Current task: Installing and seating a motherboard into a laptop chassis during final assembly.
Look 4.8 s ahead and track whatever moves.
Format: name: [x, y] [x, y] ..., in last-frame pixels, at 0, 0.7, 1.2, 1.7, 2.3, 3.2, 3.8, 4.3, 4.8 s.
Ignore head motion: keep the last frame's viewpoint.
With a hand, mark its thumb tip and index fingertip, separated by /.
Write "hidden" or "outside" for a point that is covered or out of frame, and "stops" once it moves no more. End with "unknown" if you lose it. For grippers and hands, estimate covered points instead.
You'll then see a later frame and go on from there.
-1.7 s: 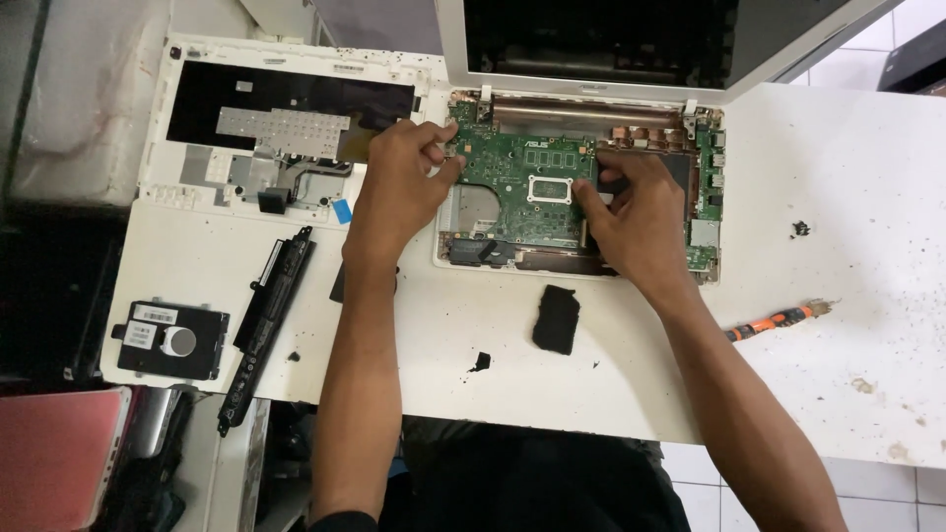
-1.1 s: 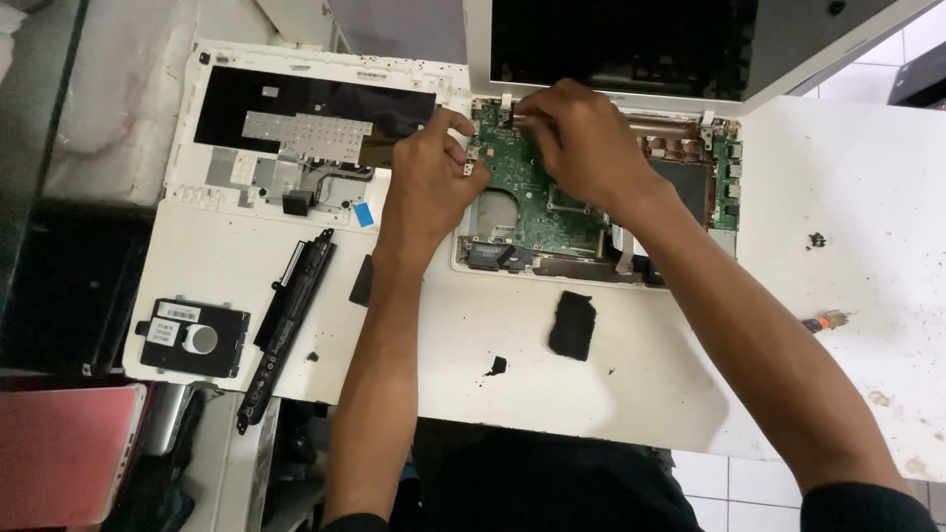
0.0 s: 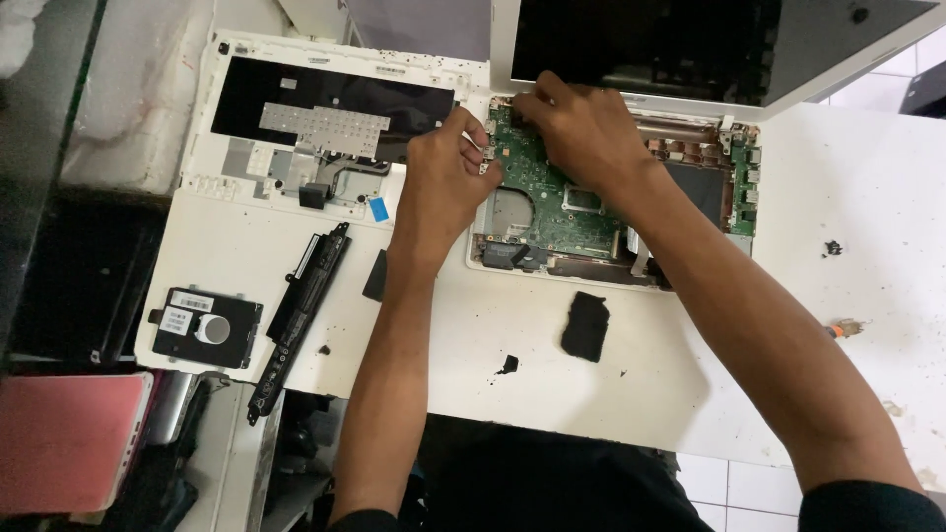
left hand: [500, 166]/[482, 152] [499, 165]/[476, 163] [497, 167]/[473, 165] [498, 166]/[472, 169] [500, 167]/[472, 172] [504, 166]/[473, 166] stops
right hand: [554, 112]/[529, 104] [553, 122]/[519, 118] [563, 124]/[515, 113] [544, 115]/[526, 109] [539, 110]/[540, 104] [542, 111]/[544, 104] [516, 229]/[513, 219] [509, 251]/[505, 232] [501, 256]/[496, 252]

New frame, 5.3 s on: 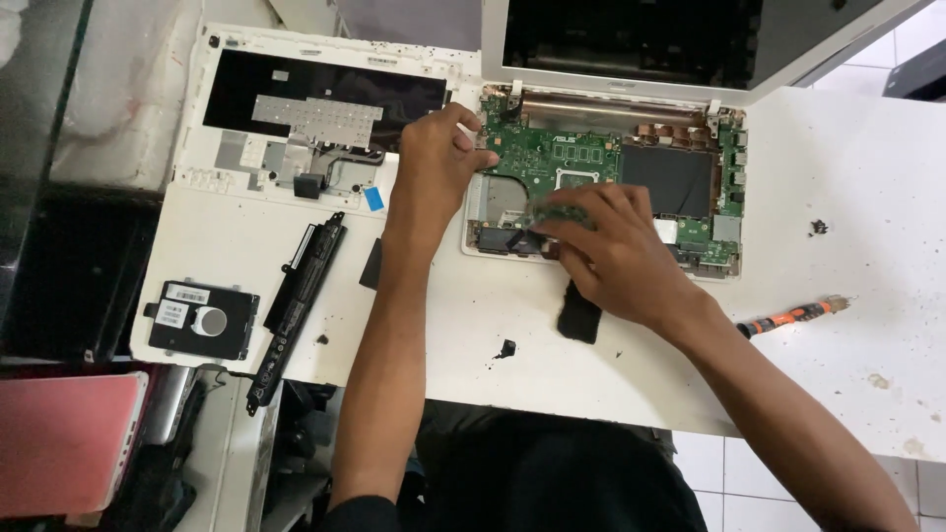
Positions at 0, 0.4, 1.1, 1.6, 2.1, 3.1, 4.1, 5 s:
black foam pad: [578, 315] [578, 315] [578, 315] [578, 315] [578, 315] [606, 355] [607, 259] [553, 292]
left hand: [495, 159]/[476, 136] [527, 161]/[520, 139] [592, 218]/[593, 182] [596, 217]/[592, 191] [544, 138]/[558, 124] [637, 229]/[658, 219] [596, 233]/[677, 222] [546, 187]/[620, 163]
right hand: [559, 237]/[541, 235] [634, 240]/[617, 230] [656, 249]/[649, 224] [838, 342]/[799, 315] [751, 336]/[746, 309] [622, 388]/[602, 351] [632, 277]/[618, 262] [557, 289]/[541, 279]

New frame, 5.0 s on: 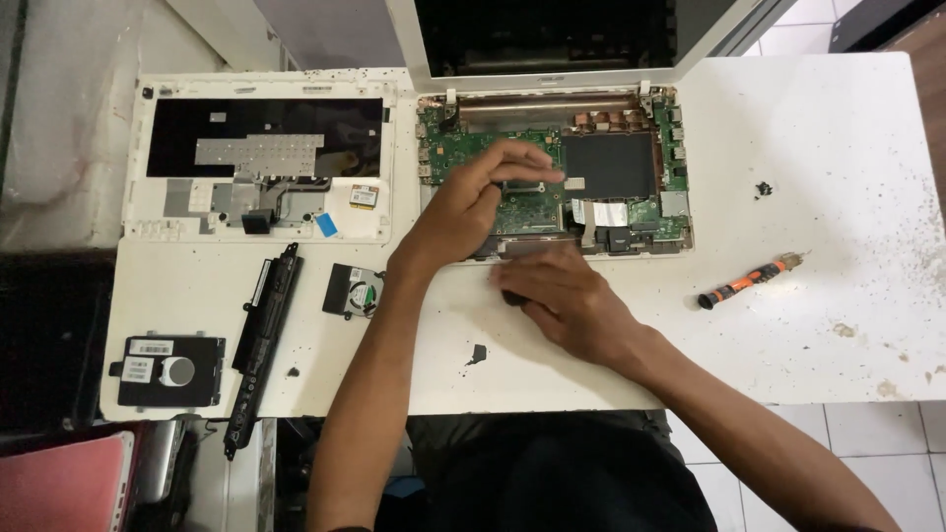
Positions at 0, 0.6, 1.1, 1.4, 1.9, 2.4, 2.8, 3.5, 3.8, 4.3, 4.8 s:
black foam pad: [514, 294] [524, 276] [510, 274] [480, 207] [427, 209] [475, 193] [443, 225] [608, 181] [594, 206] [597, 225] [440, 254]
open white laptop: [548, 111] [548, 111] [548, 111] [548, 111] [548, 111] [548, 111] [548, 111] [553, 117] [549, 124] [550, 164] [554, 160]
left hand: [487, 194]/[550, 162] [418, 142]/[464, 161] [360, 134]/[403, 147] [338, 139]/[366, 134] [321, 141]/[350, 133] [312, 139]/[341, 135] [304, 143]/[325, 136] [396, 25]/[397, 18] [398, 46]/[416, 31] [382, 93]/[431, 109] [397, 95]/[407, 147]
right hand: [515, 292]/[496, 284] [515, 272]/[500, 261] [496, 275]/[470, 260] [484, 205]/[462, 202] [415, 214]/[405, 196] [478, 187]/[468, 176] [431, 230]/[423, 221] [598, 181]/[591, 167] [578, 209]/[576, 197] [579, 223]/[565, 211] [447, 252]/[440, 249]

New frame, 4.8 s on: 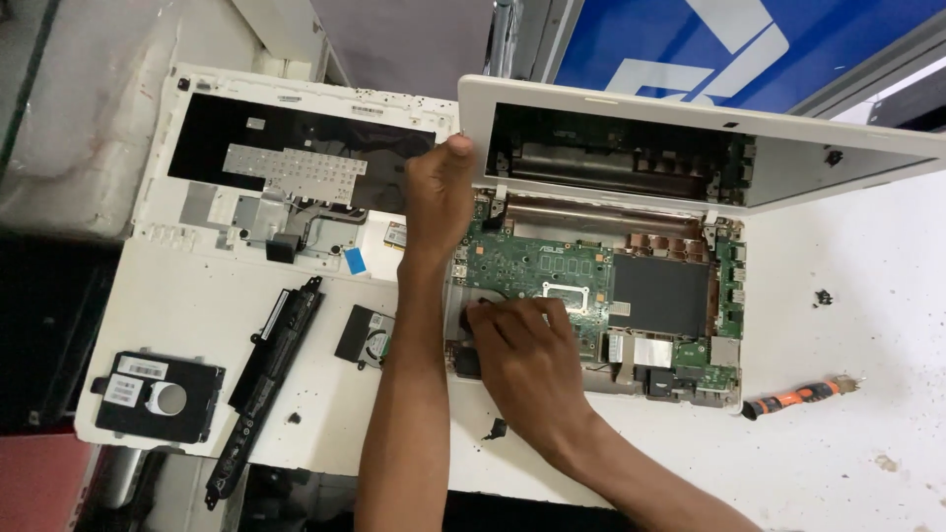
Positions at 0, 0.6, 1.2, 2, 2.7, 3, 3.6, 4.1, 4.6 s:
black foam pad: [473, 316] [482, 302] [479, 307] [448, 323] [530, 334] [481, 304] [467, 326] [538, 392] [525, 390]
left hand: [460, 144]/[456, 193] [475, 145]/[492, 161] [476, 147]/[492, 154] [463, 144]/[474, 148] [464, 139]/[470, 149] stops
right hand: [483, 317]/[475, 312] [481, 307]/[478, 307] [484, 315]/[488, 350] [443, 332]/[441, 331] [531, 342]/[527, 363] [492, 316]/[484, 349] [471, 342]/[463, 323] [520, 392]/[491, 370] [519, 381]/[486, 370]

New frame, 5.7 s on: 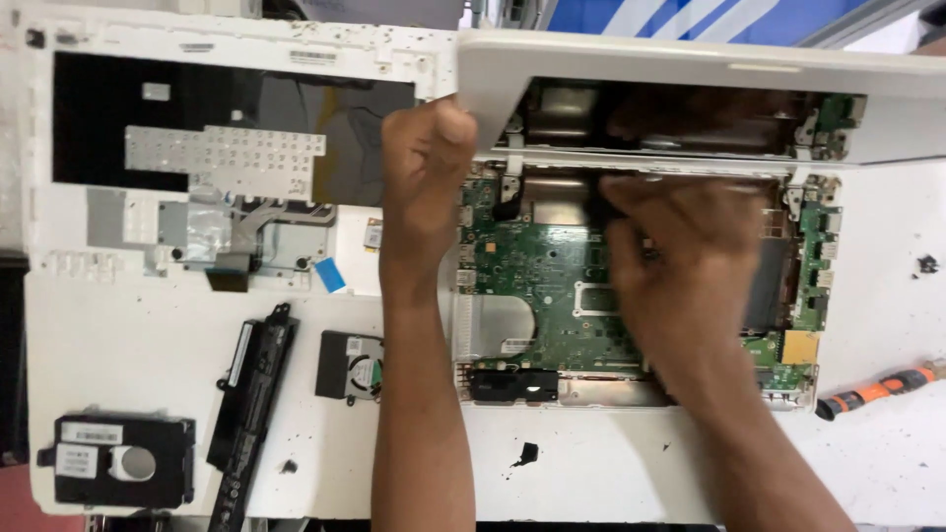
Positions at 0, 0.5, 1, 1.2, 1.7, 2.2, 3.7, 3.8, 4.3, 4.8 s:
black foam pad: [610, 214] [590, 242] [667, 231] [699, 211] [715, 260] [692, 216] [749, 254] [762, 232] [747, 235] [749, 227]
open white laptop: [656, 179] [671, 189] [660, 188] [664, 188] [702, 214] [627, 185] [669, 203] stops
left hand: [457, 117]/[442, 177] [432, 135]/[460, 124] [408, 139]/[431, 140] [415, 113]/[448, 111] [438, 114]/[499, 120] [406, 104]/[428, 112] [422, 122]/[472, 113] [424, 126]/[454, 94] [428, 128]/[469, 96] [431, 120]/[472, 97]
right hand: [623, 203]/[599, 193] [591, 248]/[573, 228] [670, 213]/[641, 199] [701, 206]/[681, 189] [710, 252]/[683, 240] [707, 219]/[689, 201] [727, 242]/[704, 231] [771, 225]/[744, 229] [759, 230]/[725, 214] [767, 219]/[732, 209]

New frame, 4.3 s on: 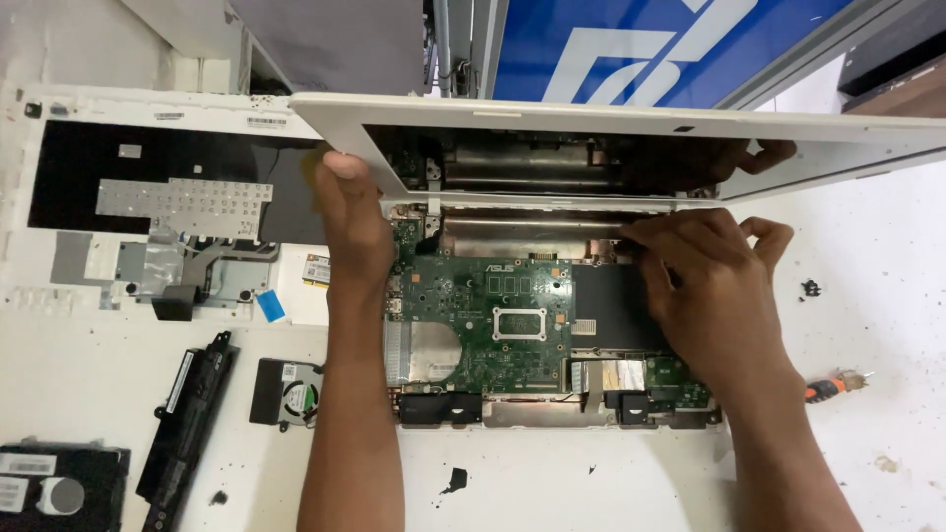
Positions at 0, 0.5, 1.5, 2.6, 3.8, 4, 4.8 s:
black foam pad: [645, 256] [643, 248] [683, 286] [606, 289] [637, 333] [604, 307] [606, 331]
left hand: [335, 159]/[390, 139] [336, 151]/[393, 140] [323, 158]/[339, 117] [332, 159]/[367, 144] [327, 159]/[354, 124] [329, 155]/[364, 157] [336, 149]/[361, 177]
right hand: [655, 251]/[624, 238] [658, 240]/[626, 232] [675, 309]/[688, 275] [618, 316]/[616, 291] [640, 354]/[618, 334] [616, 316]/[599, 298] [620, 350]/[599, 327]

